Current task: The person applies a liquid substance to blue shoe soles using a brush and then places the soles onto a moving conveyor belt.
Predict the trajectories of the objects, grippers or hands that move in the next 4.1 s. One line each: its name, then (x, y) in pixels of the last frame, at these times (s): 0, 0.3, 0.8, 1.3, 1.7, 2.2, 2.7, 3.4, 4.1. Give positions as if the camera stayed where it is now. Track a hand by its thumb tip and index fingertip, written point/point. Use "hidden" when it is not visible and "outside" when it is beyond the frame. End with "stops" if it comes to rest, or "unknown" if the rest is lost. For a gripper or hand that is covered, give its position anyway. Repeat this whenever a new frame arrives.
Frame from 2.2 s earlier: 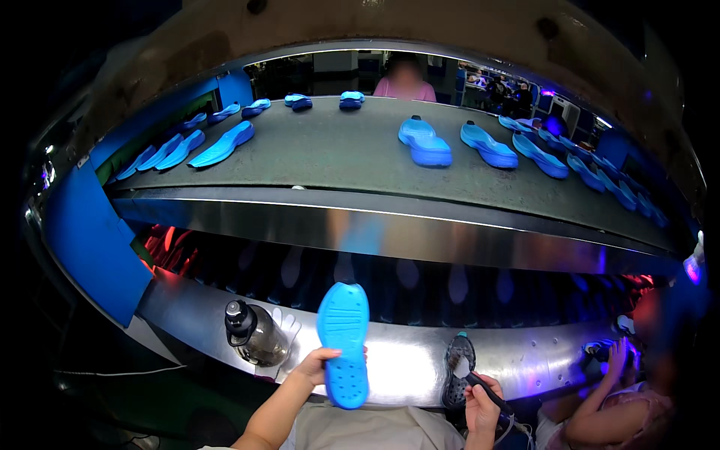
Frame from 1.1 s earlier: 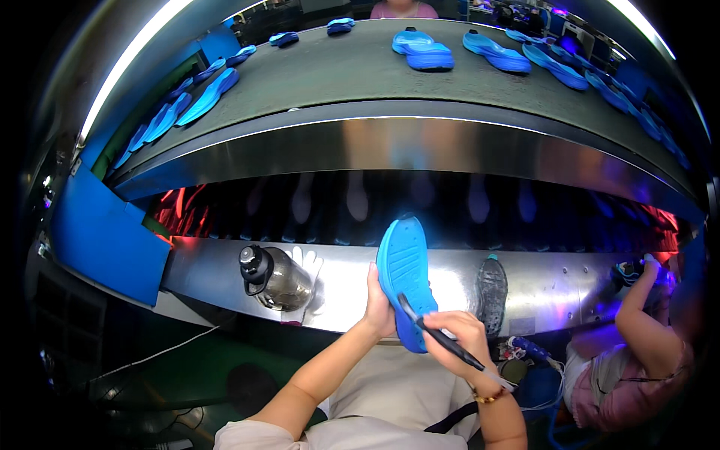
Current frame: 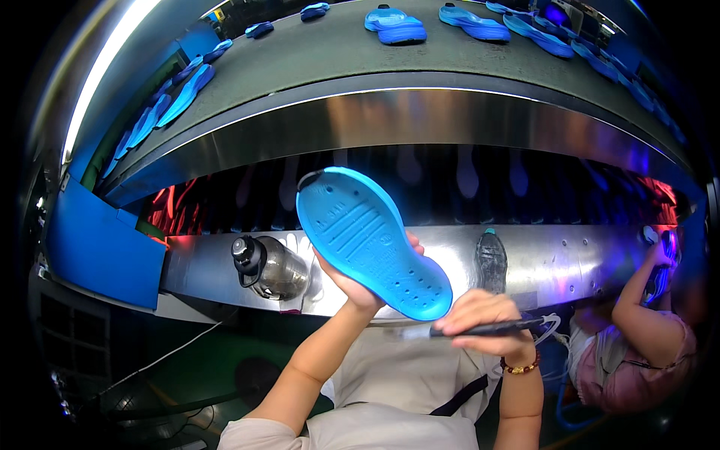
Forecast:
blue shoe sole: (371, 244) (372, 234) (424, 202) (471, 263) (452, 287) (434, 273) (399, 255) (411, 268) (433, 212)
black brush with feed tube: (472, 330) (479, 328) (468, 292) (474, 336) (500, 340) (504, 327) (503, 334) (474, 293) (481, 299)
left hand: (311, 246)/(393, 219) (304, 235)/(388, 210) (371, 247)/(424, 228) (418, 256)/(449, 260) (424, 271)/(443, 288) (381, 250)/(409, 263) (340, 220)/(391, 227) (364, 230)/(428, 226) (380, 223)/(441, 221)
right hand: (455, 333)/(450, 318) (463, 329)/(460, 314) (472, 304)/(468, 286) (460, 345)/(453, 332) (485, 343)/(475, 332) (490, 334)/(482, 324) (483, 331)/(481, 317) (450, 313)/(448, 298) (479, 311)/(478, 295)

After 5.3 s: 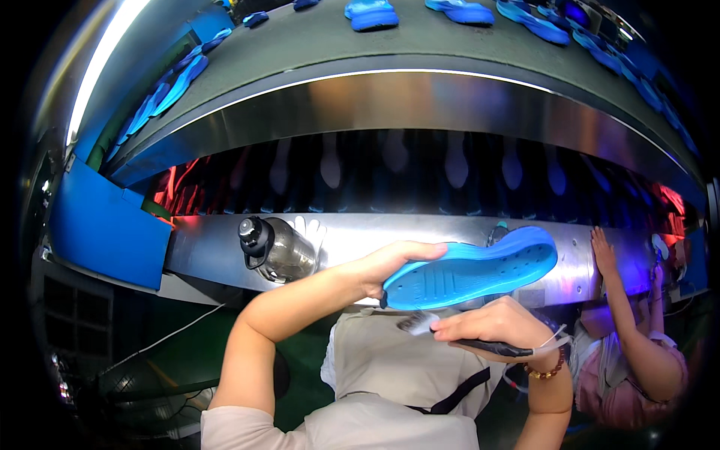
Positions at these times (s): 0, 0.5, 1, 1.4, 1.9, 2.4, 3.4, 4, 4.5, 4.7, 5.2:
blue shoe sole: (470, 271) (452, 295) (444, 276) (442, 264) (352, 167) (173, 90) (178, 84) stops
black brush with feed tube: (470, 341) (493, 324) (491, 310) (524, 257) (503, 314) (491, 290) (485, 174) (479, 171) hidden hidden hidden
left hand: (444, 241)/(463, 258) (446, 269)/(447, 285) (420, 255)/(435, 267) (416, 247)/(437, 259) (273, 176)/(332, 160) (178, 92)/(193, 84) (237, 84)/(245, 82) (231, 91)/(241, 87) (225, 98)/(236, 94) (215, 103)/(225, 97) (218, 100)/(228, 95)
right hand: (460, 341)/(452, 332) (488, 332)/(475, 323) (480, 320)/(469, 302) (508, 253)/(507, 242) (501, 314)/(491, 309) (496, 291)/(487, 290) (481, 162)/(510, 131) (479, 158)/(504, 129) (484, 148)/(495, 126) (475, 147)/(487, 124) (481, 147)/(490, 125)

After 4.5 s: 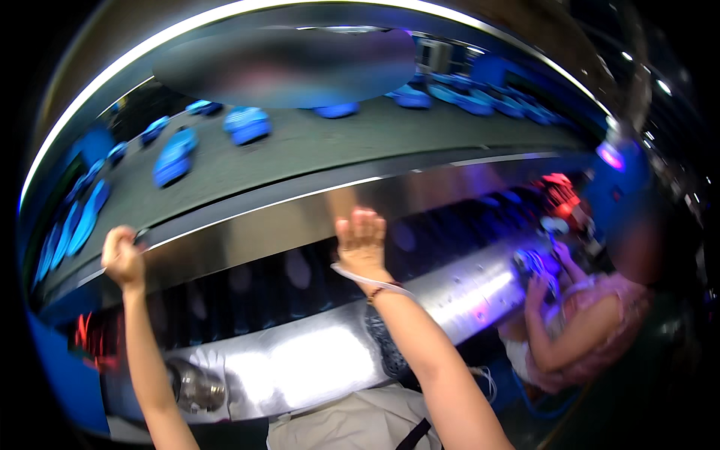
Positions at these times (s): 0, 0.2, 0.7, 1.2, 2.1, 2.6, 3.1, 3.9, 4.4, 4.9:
blue shoe sole: (174, 156) (174, 156) (174, 156) (174, 156) (174, 156) (174, 156) (156, 155) (279, 110) (267, 142) (261, 345)
blue shoe sole: (246, 123) (246, 123) (246, 123) (246, 123) (246, 123) (246, 123) (246, 123) (316, 113) (344, 121) (344, 121)
blue shoe sole: (335, 108) (335, 108) (335, 108) (335, 108) (335, 108) (335, 108) (335, 108) (357, 106) (389, 109) (389, 109)
left hand: (120, 240)/(128, 236) (113, 244)/(120, 238) (115, 241)/(122, 236) (115, 240)/(123, 235) (118, 239)/(124, 234) (137, 214)/(135, 205) (179, 170)/(178, 136) (288, 134)/(308, 124) (250, 176)/(245, 168) (261, 378)/(300, 359)

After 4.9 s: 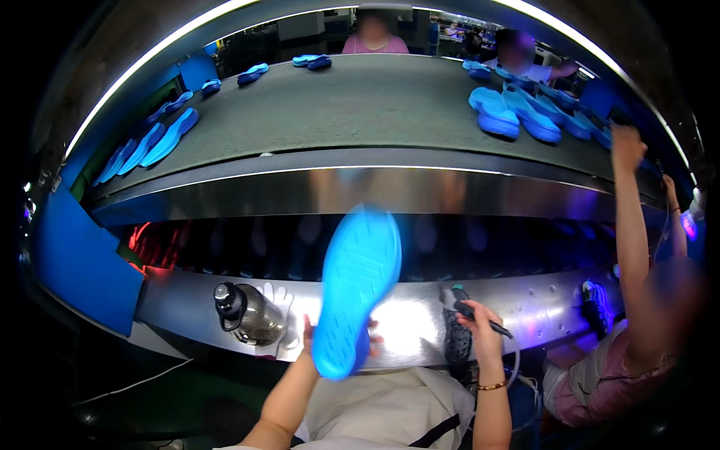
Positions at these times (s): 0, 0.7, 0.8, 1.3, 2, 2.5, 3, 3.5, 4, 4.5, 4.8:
black brush with feed tube: (478, 315) (452, 309) (454, 306) (431, 379) (457, 333) (442, 372) (449, 350) (466, 366) (448, 358) stops
blue shoe sole: (356, 292) (407, 340) (411, 338) (383, 317) (408, 348) (408, 348) (412, 347) (411, 341) (413, 345) stops
left hand: (345, 325)/(387, 317) (369, 311)/(426, 319) (373, 310)/(427, 316) (347, 295)/(398, 298) (371, 319)/(418, 326) (372, 324)/(416, 325) (375, 324)/(419, 324) (375, 317)/(423, 317) (378, 322)/(419, 321) (369, 327)/(413, 321) (372, 328)/(414, 323)
right hand: (483, 307)/(475, 300) (448, 310)/(446, 299) (442, 305)/(441, 296) (418, 380)/(417, 367) (437, 340)/(435, 327) (432, 374)/(426, 361) (439, 359)/(438, 347) (452, 371)/(449, 355) (439, 360)/(432, 345) (431, 360)/(434, 343) (434, 360)/(428, 349)

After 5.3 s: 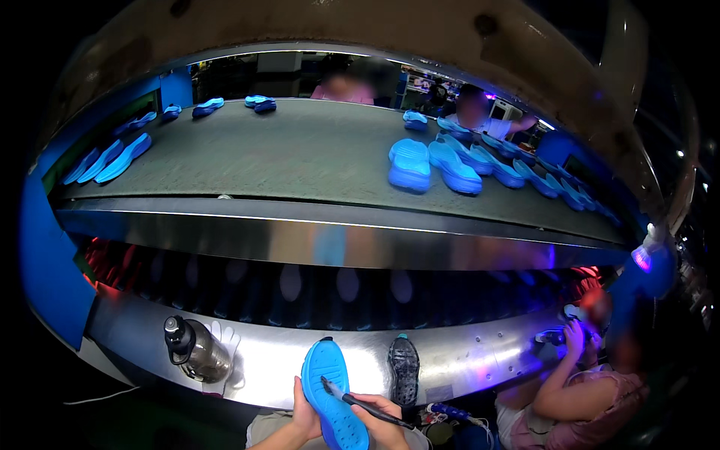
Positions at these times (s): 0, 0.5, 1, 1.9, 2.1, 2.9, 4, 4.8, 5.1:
black brush with feed tube: (366, 406) (364, 405) (370, 408) (376, 376) (379, 371) (384, 408) (369, 416) (356, 416) (361, 417)
blue shoe sole: (332, 396) hidden hidden (338, 367) (335, 354) (293, 332) (290, 336) (307, 324) (333, 325)
right hand: (355, 406)/(349, 396) (348, 399)/(343, 388) (351, 402)/(348, 391) (372, 383)/(373, 370) (368, 379)/(367, 364) (360, 408)/(357, 395) (355, 421)/(349, 408) (340, 419)/(335, 407) (351, 418)/(345, 405)

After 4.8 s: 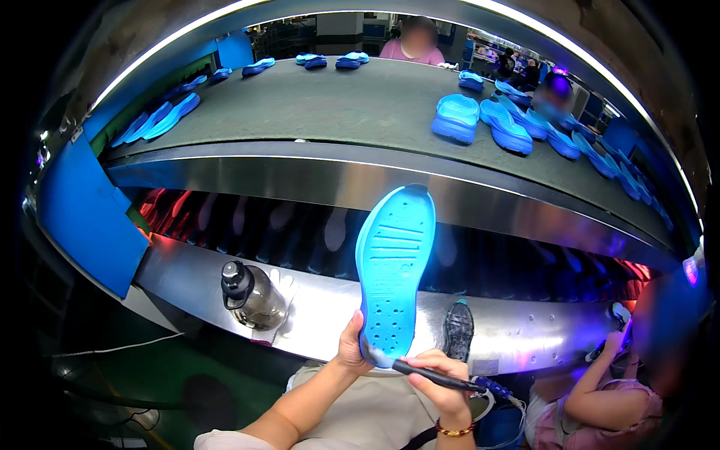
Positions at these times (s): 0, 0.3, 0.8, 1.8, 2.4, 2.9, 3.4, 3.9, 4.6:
black brush with feed tube: (428, 375) (433, 376) (442, 369) (456, 379) (467, 377) (437, 361) (443, 338) (419, 375) (431, 359)
blue shoe sole: (393, 276) (420, 279) (437, 296) (418, 335) (404, 320) (373, 313) (395, 321) (382, 301) (407, 270)
left hand: (350, 309)/(395, 299) (371, 312)/(403, 297) (379, 309)/(411, 303) (401, 316)/(410, 328) (358, 286)/(384, 302) (349, 272)/(399, 287) (359, 276)/(416, 287) (333, 260)/(398, 258) (358, 280)/(407, 278)
right hand: (411, 377)/(409, 363) (423, 376)/(420, 361) (429, 372)/(431, 358) (446, 384)/(439, 371) (453, 379)/(449, 367) (427, 368)/(428, 351) (430, 341)/(431, 329) (410, 377)/(411, 365) (424, 366)/(427, 351)

